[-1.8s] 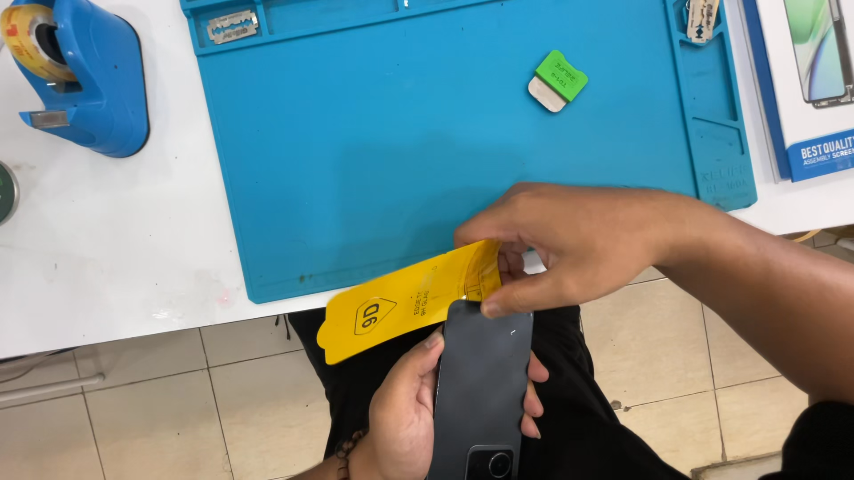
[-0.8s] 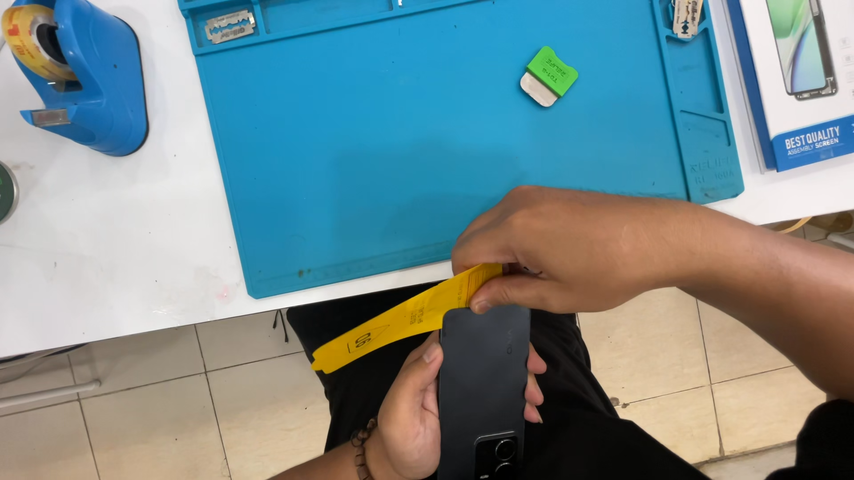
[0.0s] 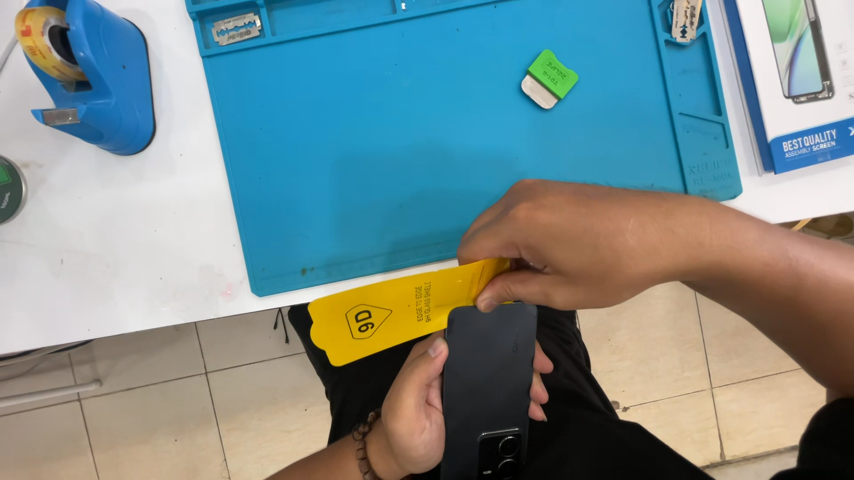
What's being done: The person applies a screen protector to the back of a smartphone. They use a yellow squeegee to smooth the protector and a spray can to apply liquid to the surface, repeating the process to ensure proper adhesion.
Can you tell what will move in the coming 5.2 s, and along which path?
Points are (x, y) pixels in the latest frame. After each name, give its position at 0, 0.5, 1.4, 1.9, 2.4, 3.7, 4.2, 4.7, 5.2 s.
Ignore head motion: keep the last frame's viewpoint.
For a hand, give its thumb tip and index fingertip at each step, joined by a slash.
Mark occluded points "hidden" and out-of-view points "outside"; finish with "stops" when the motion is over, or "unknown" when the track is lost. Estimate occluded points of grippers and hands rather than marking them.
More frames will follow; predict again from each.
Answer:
dark gray smartphone: (488, 397) (488, 397) (490, 388) (499, 380) (502, 379) (506, 387) (499, 396) (493, 400) (491, 399)
yellow 9D plastic sheet: (407, 311) (401, 322) (421, 297) (398, 328) (423, 352) (413, 381) (425, 357) (426, 308) (445, 296)
left hand: (448, 343)/(533, 359) (450, 347)/(530, 361) (452, 350)/(530, 342) (461, 332)/(551, 366) (464, 346)/(552, 359) (463, 361)/(447, 336) (467, 356)/(548, 350) (458, 362)/(537, 359) (457, 360)/(531, 345)
right hand: (477, 313)/(520, 305) (474, 319)/(507, 317) (489, 316)/(528, 310) (468, 317)/(502, 316) (478, 323)/(488, 327) (468, 340)/(484, 341) (481, 330)/(486, 335) (495, 332)/(536, 321) (513, 328)/(548, 316)

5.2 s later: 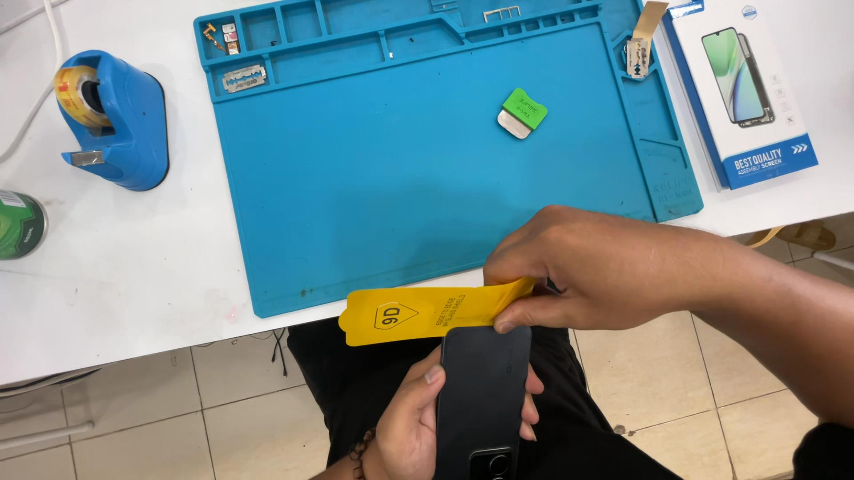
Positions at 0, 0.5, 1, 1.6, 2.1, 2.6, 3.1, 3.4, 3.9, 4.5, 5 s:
yellow 9D plastic sheet: (435, 311) (414, 336) (428, 329) (424, 315) (430, 322) (448, 310) (445, 307) (441, 304) (446, 306) (427, 348) (433, 366)
left hand: (448, 370)/(518, 356) (445, 367)/(525, 376) (446, 368)/(522, 373) (435, 369)/(517, 366) (440, 371)/(519, 381) (441, 371)/(510, 355) (439, 368)/(512, 361) (437, 370)/(513, 362) (450, 361)/(521, 350) (457, 356)/(541, 380) (456, 367)/(536, 375)
right hand: (498, 338)/(530, 326) (469, 337)/(512, 334) (496, 339)/(529, 332) (488, 324)/(502, 323) (494, 332)/(516, 333) (510, 332)/(513, 335) (502, 331)/(515, 336) (496, 331)/(499, 334) (477, 328)/(491, 334) (469, 333)/(491, 337) (460, 347)/(459, 349)

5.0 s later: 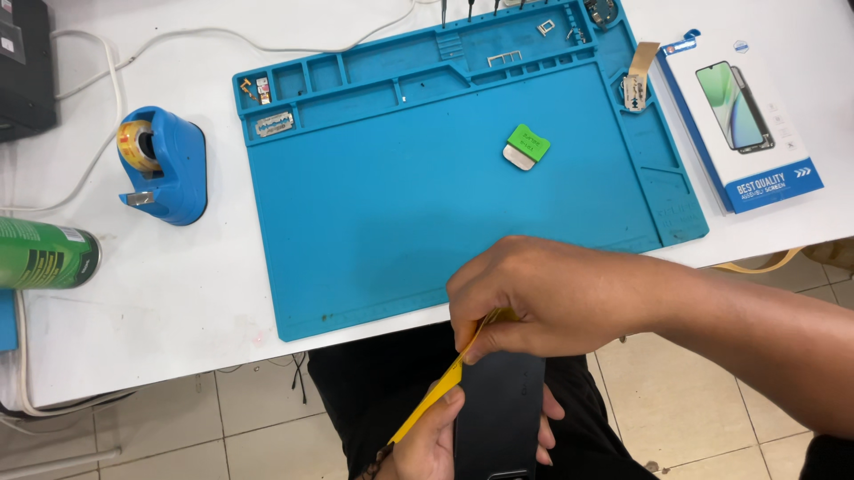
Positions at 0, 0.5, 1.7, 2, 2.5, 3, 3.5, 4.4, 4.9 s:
dark gray smartphone: (498, 423) (435, 373) (283, 312) (268, 329) (247, 335) (237, 325) (240, 324) (213, 414) (211, 412)
yellow 9D plastic sheet: (440, 387) (484, 263) (374, 298) (378, 313) (358, 288) (356, 264) (356, 265) (312, 362) (310, 365)
green spray can: (40, 253) (40, 253) (40, 253) outside (603, 275) (613, 278) (614, 283) (100, 94) (85, 165)
left hand: (465, 390)/(545, 399) (307, 339)/(430, 327) (281, 314)/(269, 273) (241, 329)/(255, 276) (173, 345)/(248, 273) (159, 341)/(229, 265) (166, 336)/(234, 264) (143, 433)/(210, 349) (136, 441)/(180, 338)
right hand: (466, 369)/(465, 371) (497, 296)/(479, 281) outside outside (495, 448)/(430, 254) (560, 370)/(516, 272) (553, 367)/(506, 271) outside unknown

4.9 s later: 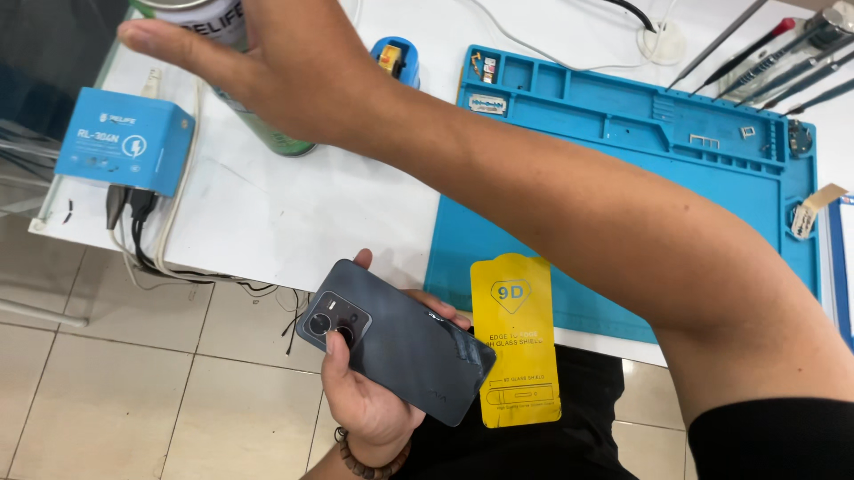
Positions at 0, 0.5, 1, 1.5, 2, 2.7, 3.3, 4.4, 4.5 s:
dark gray smartphone: (396, 343) (434, 363) (584, 416) (592, 445) (549, 445) (559, 460) (559, 456) (575, 463) (575, 462)
yellow 9D plastic sheet: (515, 341) (554, 350) (643, 436) (608, 479) outside outside outside stops
green spray can: (277, 55) (233, 94) stops
left hand: (335, 342)/(375, 261) (345, 376)/(364, 283) (525, 410)/(540, 335) (540, 429)/(565, 374) (503, 407)/(525, 373) (515, 420)/(536, 387) (515, 413)/(537, 384) (534, 417)/(559, 389) (535, 419)/(558, 390)

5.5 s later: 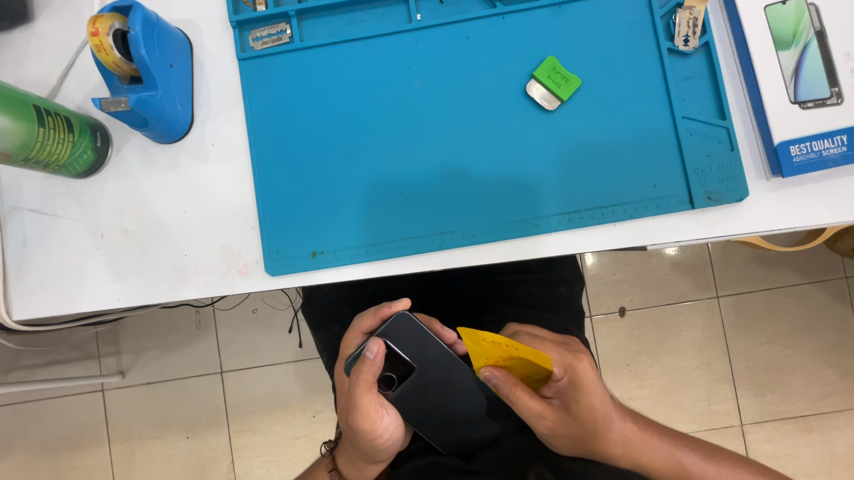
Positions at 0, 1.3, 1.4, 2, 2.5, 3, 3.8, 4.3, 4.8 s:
dark gray smartphone: (430, 383) (427, 387) (427, 384) (427, 385) (436, 386) (429, 381) (422, 383) (374, 390) (291, 392)
yellow 9D plastic sheet: (504, 360) (505, 344) (501, 343) (508, 334) (515, 326) (504, 322) (463, 292) (392, 304) (285, 288)
green spray can: (43, 131) (43, 131) (43, 131) (43, 131) (43, 131) (43, 131) (43, 131) outside (454, 69)
left hand: (379, 349)/(411, 311) (386, 345)/(426, 312) (387, 345)/(425, 311) (398, 341)/(439, 309) (406, 341)/(440, 306) (390, 336)/(436, 309) (375, 331)/(418, 297) (323, 361)/(365, 300) (211, 379)/(255, 308)
right hand: (483, 373)/(488, 383) (477, 366)/(471, 348) (473, 362)/(469, 363) (479, 356)/(470, 345) (481, 347)/(479, 347) (475, 355)/(481, 362) (495, 315)/(494, 268) outside (253, 162)/outside

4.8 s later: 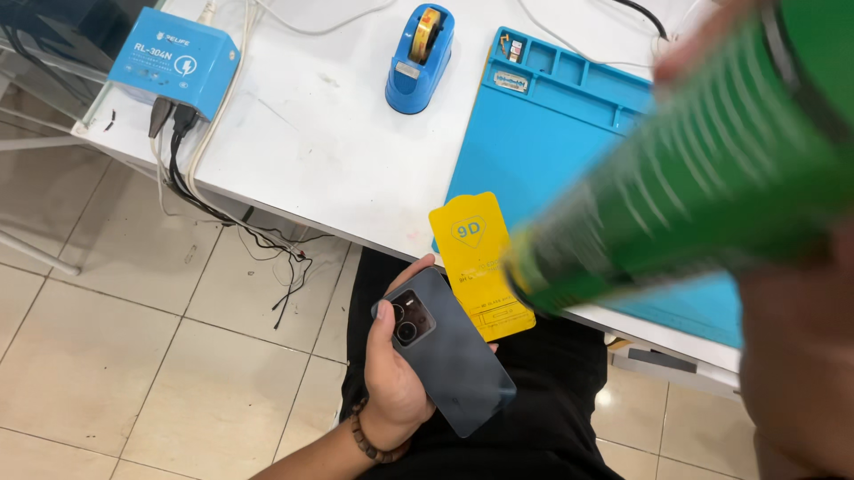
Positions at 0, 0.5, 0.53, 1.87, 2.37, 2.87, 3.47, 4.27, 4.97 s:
dark gray smartphone: (444, 351) (474, 349) (475, 349) (434, 364) (452, 352) (477, 363) (622, 391) (599, 396) (605, 398)
yellow 9D plastic sheet: (482, 265) (511, 261) (513, 261) (477, 288) (502, 285) (527, 307) (641, 366) (635, 373) (634, 379)
green spray can: (681, 180) (676, 400) (673, 401) hidden hidden (300, 51) stops
left hand: (387, 309)/(435, 270) (414, 297)/(457, 259) (415, 298)/(458, 258) (374, 319)/(428, 279) (395, 310)/(452, 283) (422, 320)/(474, 299) (595, 334)/(625, 339) (575, 335)/(599, 338) (575, 332)/(610, 343)
right hand: (757, 193)/(788, 56) (680, 464)/(678, 364) (680, 466)/(678, 365) unknown

